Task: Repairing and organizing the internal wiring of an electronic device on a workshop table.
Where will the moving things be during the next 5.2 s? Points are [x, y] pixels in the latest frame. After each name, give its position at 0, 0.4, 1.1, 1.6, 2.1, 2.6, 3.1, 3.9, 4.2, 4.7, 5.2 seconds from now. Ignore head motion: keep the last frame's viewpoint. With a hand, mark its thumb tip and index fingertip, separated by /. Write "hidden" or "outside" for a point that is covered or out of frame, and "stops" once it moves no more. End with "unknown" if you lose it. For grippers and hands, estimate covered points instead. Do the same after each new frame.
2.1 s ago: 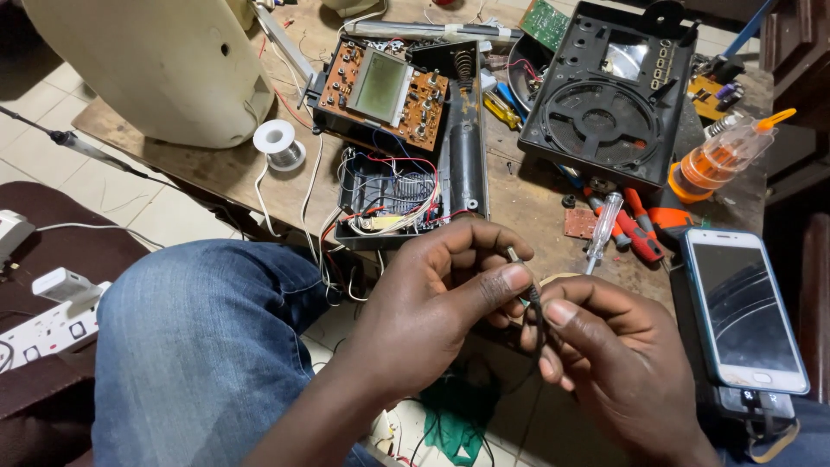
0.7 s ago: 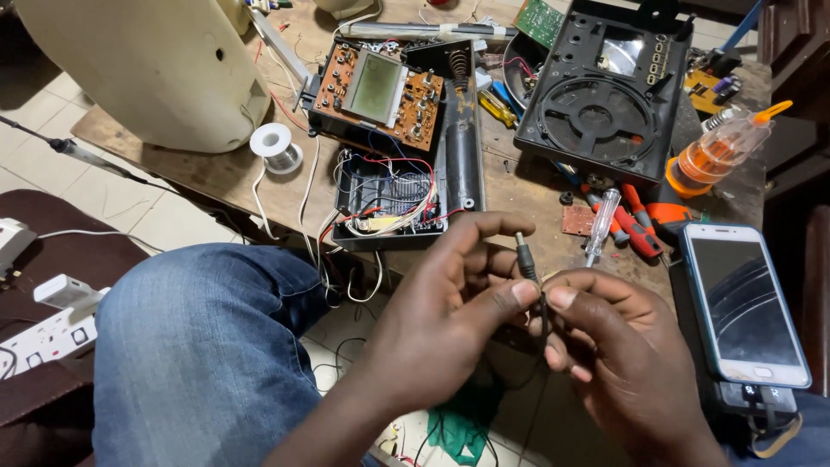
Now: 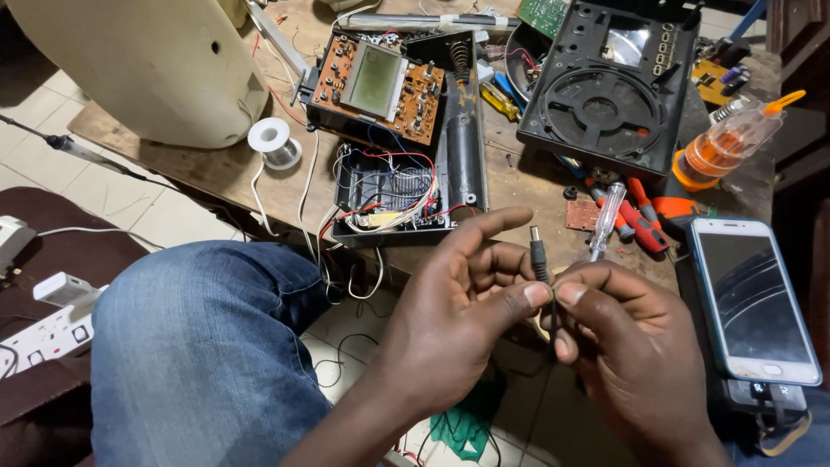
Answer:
black cable with barrel plug: [542, 271] [543, 269] [542, 261] [535, 264] [513, 257] [393, 260] [205, 122] [460, 259] [479, 287] [499, 311] [511, 325]
left hand: [544, 294]/[531, 212] [542, 291]/[531, 229] [545, 286]/[543, 283] [538, 289]/[535, 299] [525, 281]/[521, 258] [357, 265]/[367, 206] [212, 144]/[201, 113] [454, 290]/[470, 256] [472, 313]/[491, 280] [485, 351]/[503, 309] [486, 358]/[497, 353]
right hand: [567, 288]/[557, 302] [572, 290]/[562, 303] [564, 284]/[550, 300] [548, 291]/[545, 308] [536, 299]/[525, 302] [468, 334]/[439, 342] [717, 426]/[713, 408] [412, 418]/[417, 392] [520, 346]/[496, 316] [516, 317]/[514, 304] [528, 312]/[514, 320]

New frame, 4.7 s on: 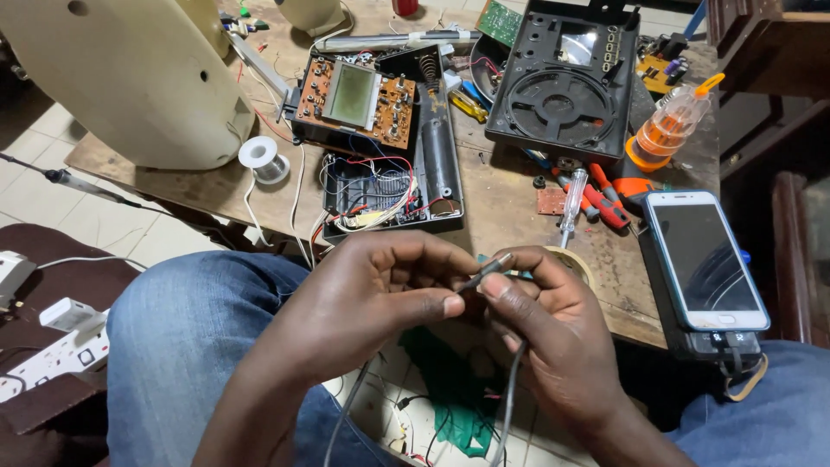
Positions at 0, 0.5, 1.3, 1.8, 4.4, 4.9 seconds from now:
black cable with barrel plug: [477, 278] [488, 289] [488, 270] [495, 255] [465, 229] [464, 214]
left hand: [466, 309]/[480, 275] [467, 314]/[477, 311] [483, 295]/[479, 303] [481, 276]/[481, 294] [458, 246]/[459, 261] [459, 234]/[460, 248]
right hand: [493, 283]/[491, 273] [503, 278]/[492, 288] [490, 294]/[493, 301] [496, 280]/[494, 289] unknown

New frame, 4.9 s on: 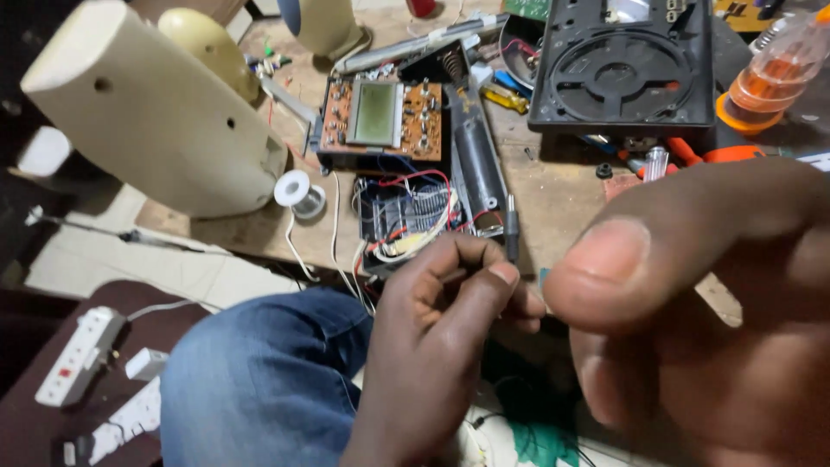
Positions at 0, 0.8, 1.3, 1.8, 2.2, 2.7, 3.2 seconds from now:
black cable with barrel plug: [511, 241] [518, 220] [525, 225] [546, 227] [525, 211] [507, 229] [490, 221]
left hand: [507, 268]/[511, 284] [479, 256]/[499, 242] [504, 262]/[507, 263] [527, 275]/[542, 276] [505, 257]/[521, 266] [504, 256]/[507, 250] [489, 247]/[491, 231]

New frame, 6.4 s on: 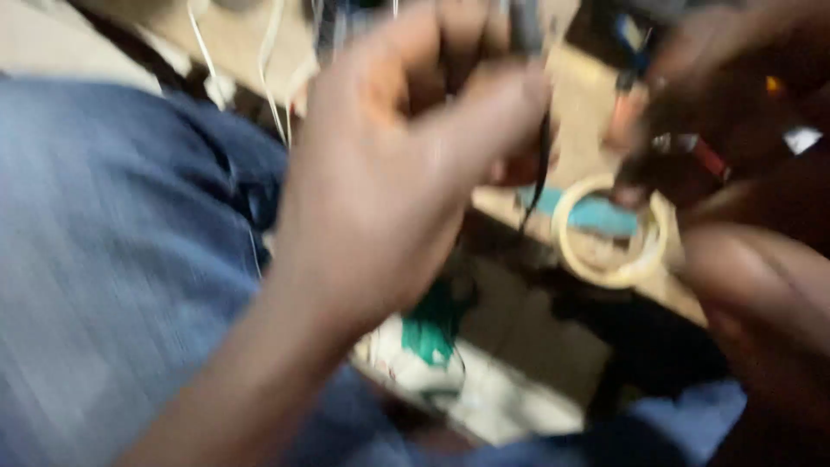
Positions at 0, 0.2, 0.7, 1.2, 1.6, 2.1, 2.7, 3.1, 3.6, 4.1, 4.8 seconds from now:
black cable with barrel plug: [542, 117] [545, 113] [554, 130] [529, 111] [549, 108] [578, 105] [452, 262] outside [576, 99] [591, 111] [561, 147]
left hand: [539, 87]/[552, 79] [569, 137]/[555, 119] [561, 106]/[541, 128] [533, 65]/[519, 94] outside [570, 128]/[565, 141] outside [469, 1]/[501, 50] [574, 118]/[580, 125] [595, 138]/[597, 135] [565, 129]/[550, 103]
right hand: [749, 222]/[769, 163] [567, 194]/[578, 161] [582, 171]/[563, 163] [526, 206]/[526, 183] [297, 340]/[280, 381] [518, 232]/[533, 219] [502, 217]/[480, 248] [395, 306]/[392, 304] [568, 203]/[566, 174] [563, 206]/[576, 176] [594, 176]/[575, 170]

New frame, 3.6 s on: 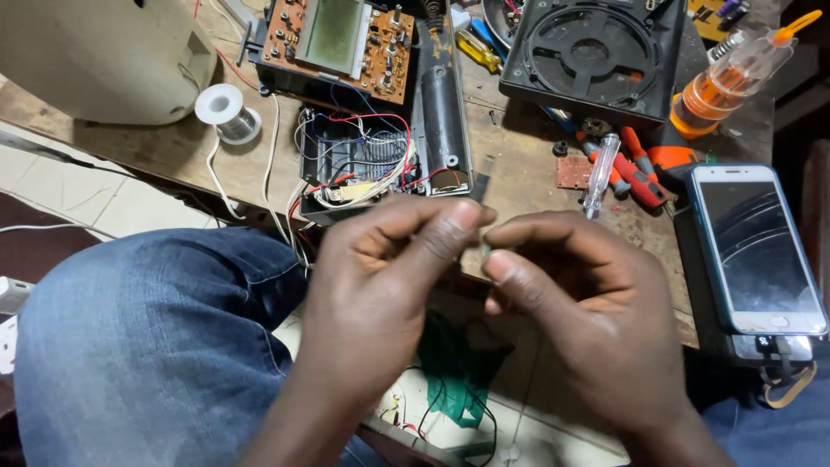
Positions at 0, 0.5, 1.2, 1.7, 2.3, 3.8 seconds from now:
black cable with barrel plug: [479, 195] [496, 198] [482, 226] [482, 266] [499, 301] [488, 235]
clear-handled tester screwdriver: [600, 175] [600, 175] [600, 175] [601, 170] [591, 153] [672, 211]
left hand: [470, 216]/[486, 213] [496, 222]/[507, 213] [473, 218]/[462, 199] [459, 252]/[466, 266] [504, 297]/[546, 308] [469, 206]/[456, 186]
right hand: [494, 269]/[492, 244] [495, 270]/[501, 244] [515, 242]/[504, 237] [595, 187]/[618, 189] [599, 191]/[610, 174] [530, 227]/[577, 214]

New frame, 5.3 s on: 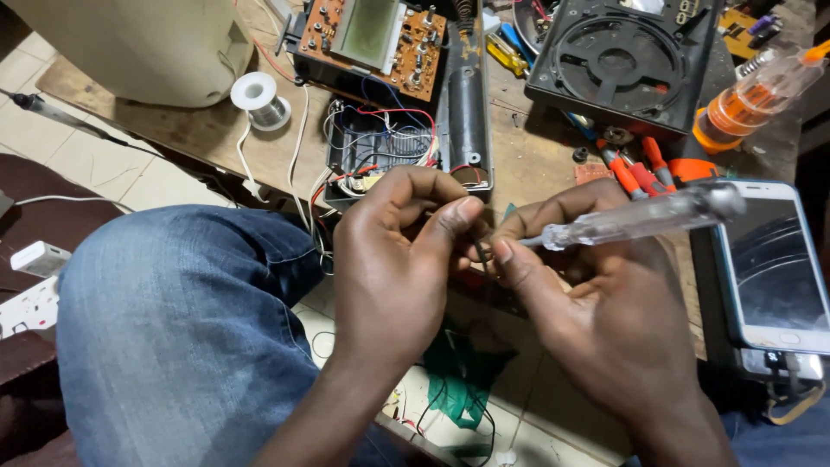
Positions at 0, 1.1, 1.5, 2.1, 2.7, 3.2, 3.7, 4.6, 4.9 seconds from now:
black cable with barrel plug: [480, 249] [507, 246] [515, 237] [513, 218] [535, 218] [503, 200] [503, 212] [506, 213] [506, 219]
clear-handled tester screwdriver: [622, 222] [534, 179] [547, 177] [560, 180] [572, 172] [648, 135] [686, 192] [659, 242] [658, 242]
left hand: [471, 203]/[464, 205] [504, 216]/[473, 179] [510, 230]/[497, 183] [514, 228]/[510, 193] [533, 244]/[527, 176] [509, 218]/[488, 167] [489, 208]/[486, 178] [500, 210]/[499, 195] [500, 213]/[500, 198]
right hand: [497, 247]/[526, 234] [517, 240]/[504, 227] [532, 240]/[496, 231] [540, 239]/[541, 269] [553, 231]/[573, 262] [641, 191]/[583, 196] [613, 209]/[578, 204] [558, 215]/[556, 214] [560, 213]/[561, 213]

